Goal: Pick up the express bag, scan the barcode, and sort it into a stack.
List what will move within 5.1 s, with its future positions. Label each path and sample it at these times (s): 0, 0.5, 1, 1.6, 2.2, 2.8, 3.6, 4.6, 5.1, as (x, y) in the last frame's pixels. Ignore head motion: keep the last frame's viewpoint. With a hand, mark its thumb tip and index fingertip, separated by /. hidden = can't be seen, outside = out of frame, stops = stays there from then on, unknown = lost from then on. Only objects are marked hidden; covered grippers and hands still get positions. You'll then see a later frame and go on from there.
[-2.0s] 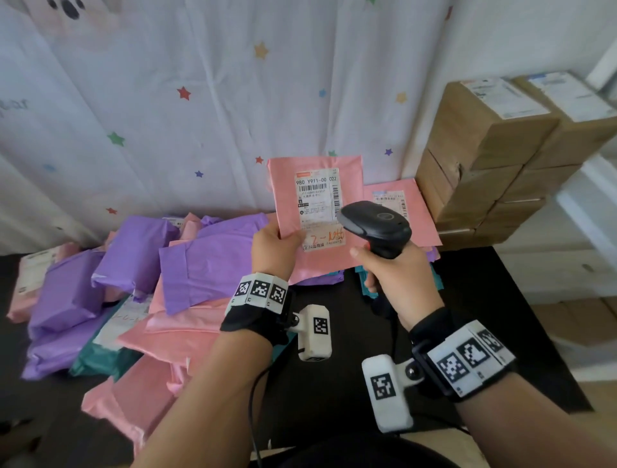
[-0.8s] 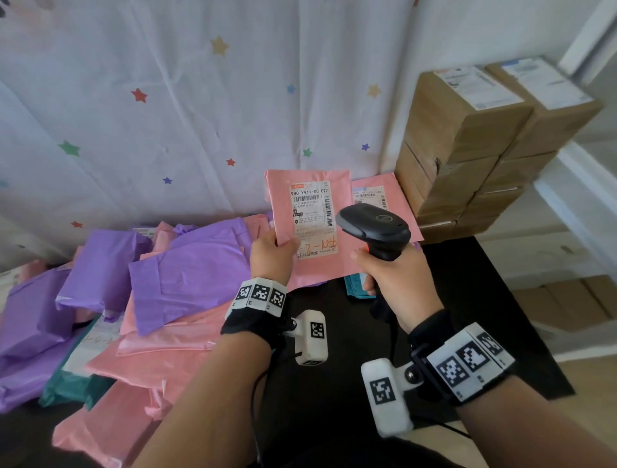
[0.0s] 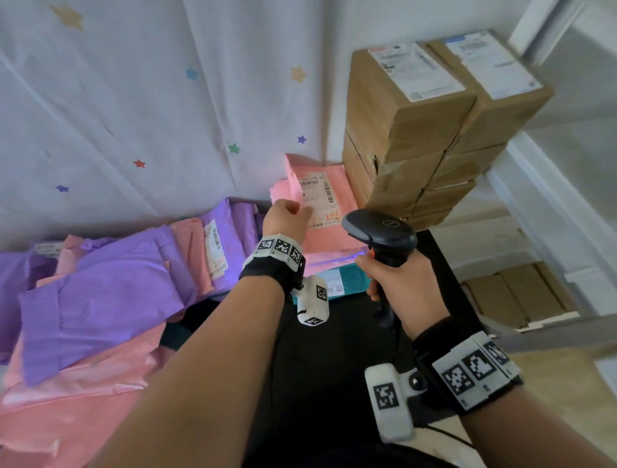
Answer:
black barcode scanner: (386, 238) (297, 252) (218, 282) (241, 227) (292, 214) (324, 218) (264, 261) (326, 251) (390, 237)
pink mailer bag with orange-marked label: (323, 207) (300, 226) stops
flat purple mailer bag: (98, 309) (98, 309) (96, 300) (147, 268) (222, 277) (216, 215) (216, 247) (255, 224) (315, 205)
left hand: (305, 206)/(296, 206) (193, 290)/(193, 272) (109, 325)/(119, 316) (79, 238)/(90, 230) (188, 251)/(177, 227) (216, 262)/(217, 248) (190, 276)/(190, 260) (233, 247)/(237, 243) (294, 219)/(282, 207)
right hand: (357, 255)/(366, 258) (275, 273)/(284, 278) (197, 309)/(206, 309) (219, 257)/(226, 259) (281, 250)/(280, 252) (290, 248)/(297, 248) (246, 286)/(249, 296) (299, 269)/(311, 266) (363, 254)/(372, 256)

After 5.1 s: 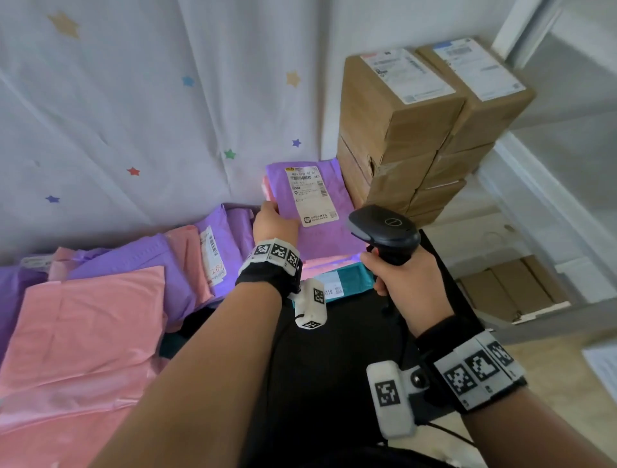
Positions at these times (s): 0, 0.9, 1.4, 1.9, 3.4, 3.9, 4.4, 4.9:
black barcode scanner: (389, 235) (231, 288) (238, 280) (275, 259) (245, 266) (253, 267) (307, 254) (381, 236)
flat pink mailer bag: (89, 326) (83, 327) (32, 335) (147, 282) (148, 280) (146, 287) (210, 255) (310, 206)
left hand: (292, 222)/(280, 211) (158, 358)/(135, 332) (84, 295)/(88, 294) (71, 255)/(84, 253) (160, 289)/(165, 278) (167, 288)/(170, 278) (205, 265)/(213, 254) (282, 213)/(270, 201)
right hand: (364, 254)/(372, 255) (215, 315)/(223, 319) (214, 309)/(227, 307) (243, 267)/(253, 264) (223, 289)/(237, 295) (230, 288)/(240, 299) (279, 271)/(289, 268) (355, 250)/(367, 253)

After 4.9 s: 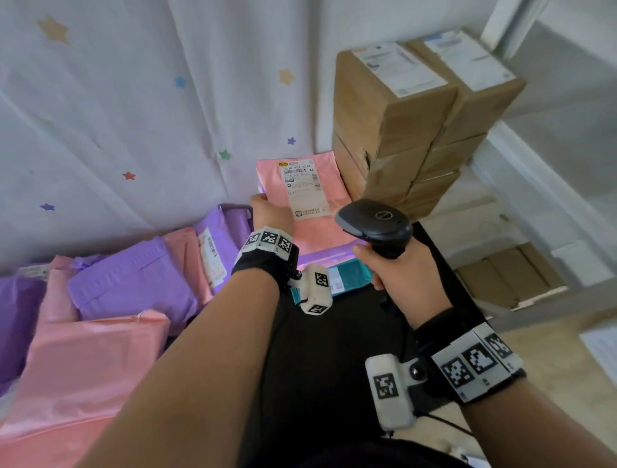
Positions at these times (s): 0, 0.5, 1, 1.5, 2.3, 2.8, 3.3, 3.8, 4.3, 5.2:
black barcode scanner: (380, 230) (329, 244) (224, 293) (222, 291) (276, 249) (282, 237) (281, 233) (245, 275) (245, 278) (350, 235)
flat pink mailer bag: (308, 203) (265, 234) stops
thick pink mailer bag: (85, 371) (85, 371) (96, 357) (72, 361) (183, 260) (213, 269) (205, 286) (187, 266) (182, 268) (279, 204)
left hand: (280, 211)/(267, 199) (234, 259)/(228, 234) (155, 372)/(135, 350) (132, 359)/(131, 348) (113, 283)/(110, 259) (146, 271)/(115, 261) (180, 296)/(178, 283) (181, 287)/(170, 274) (179, 284)/(167, 273) (268, 208)/(247, 203)
right hand: (355, 245)/(366, 247) (304, 263)/(315, 263) (208, 318)/(221, 320) (208, 316)/(221, 318) (244, 262)/(254, 253) (260, 273)/(262, 257) (260, 257)/(273, 246) (220, 295)/(228, 289) (220, 298)/(228, 298) (323, 249)/(333, 243)

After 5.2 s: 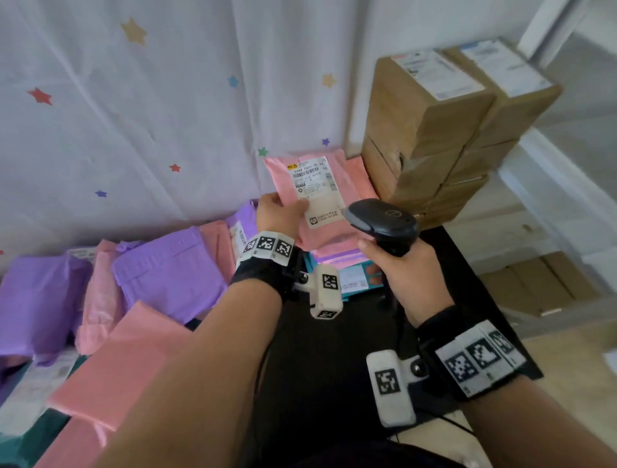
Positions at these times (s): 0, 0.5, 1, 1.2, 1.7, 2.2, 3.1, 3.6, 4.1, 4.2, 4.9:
black barcode scanner: (386, 229) (412, 223) (330, 261) (297, 282) (269, 304) (270, 288) (310, 234) (304, 244) (290, 257) (291, 256) (345, 238)
thick pink mailer bag: (316, 198) (342, 192) (343, 199) stops
flat pink mailer bag: (121, 365) (121, 365) (121, 365) (121, 365) (156, 369) (158, 332) (233, 318) (218, 261) (215, 258) (216, 258) (265, 221)
left hand: (304, 201)/(284, 197) (333, 193)/(313, 184) (241, 293)/(239, 276) (209, 353)/(202, 329) (206, 412)/(201, 354) (158, 342)/(162, 337) (196, 278)/(197, 277) (206, 276)/(207, 268) (205, 271)/(209, 263) (208, 271)/(209, 263) (251, 239)/(251, 235)
right hand: (359, 241)/(368, 237) (387, 234)/(394, 234) (309, 277)/(318, 284) (277, 302)/(286, 304) (251, 328)/(261, 327) (252, 317)/(262, 315) (306, 267)/(305, 253) (282, 264)/(286, 266) (271, 281)/(277, 282) (271, 281)/(278, 284) (320, 257)/(326, 256)

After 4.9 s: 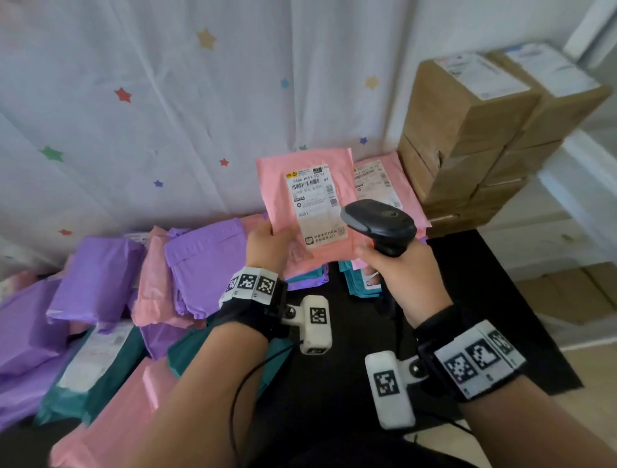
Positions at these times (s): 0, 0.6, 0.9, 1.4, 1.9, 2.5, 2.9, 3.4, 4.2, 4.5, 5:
black barcode scanner: (384, 229) (458, 224) (418, 227) (331, 243) (335, 236) (368, 213) (363, 214) (345, 241) (350, 241) (378, 236) (462, 227)
flat pink mailer bag: (311, 208) (386, 187) (378, 191) stops
thick purple mailer bag: (207, 264) (207, 264) (207, 264) (211, 263) (220, 229) (288, 233) (302, 265) (283, 237) (279, 236) (306, 212) (381, 174)
left hand: (291, 228)/(291, 226) (364, 202)/(350, 190) (318, 218)/(308, 199) (222, 288)/(217, 268) (200, 230)/(202, 231) (243, 247)/(246, 237) (278, 266)/(271, 248) (273, 260)/(259, 251) (272, 258)/(259, 252) (295, 222)/(277, 218) (373, 177)/(344, 173)
right hand: (359, 246)/(365, 245) (430, 240)/(437, 242) (394, 244)/(400, 242) (314, 264)/(319, 267) (315, 256)/(320, 260) (342, 239)/(346, 231) (357, 242)/(360, 237) (323, 258)/(326, 260) (324, 261)/(328, 264) (352, 252)/(356, 248) (433, 242)/(438, 241)

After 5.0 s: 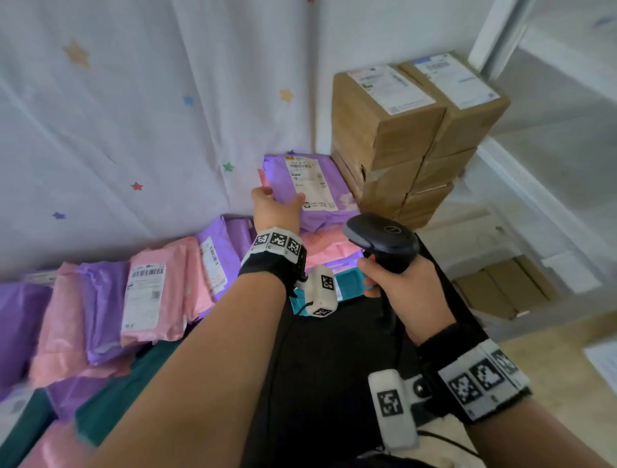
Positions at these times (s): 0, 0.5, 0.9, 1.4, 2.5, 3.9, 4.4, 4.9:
black barcode scanner: (386, 243) (357, 242) (277, 262) (257, 264) (294, 249) (280, 262) (471, 166) (564, 139)
small pink mailer bag: (154, 294) (154, 294) (145, 284) (141, 272) (217, 284) (183, 254) (373, 70) (484, 65)
left hand: (300, 194)/(272, 190) (272, 211)/(258, 206) (178, 292)/(141, 286) (172, 293)/(122, 270) (227, 292)/(232, 273) (195, 264)/(190, 255) (339, 102)/(335, 89) (453, 71)/(428, 69)
right hand: (358, 261)/(365, 259) (331, 260)/(337, 254) (260, 284)/(263, 285) (240, 286)/(243, 288) (273, 276)/(278, 269) (254, 283)/(255, 282) (427, 178)/(432, 185) (522, 153)/(525, 153)

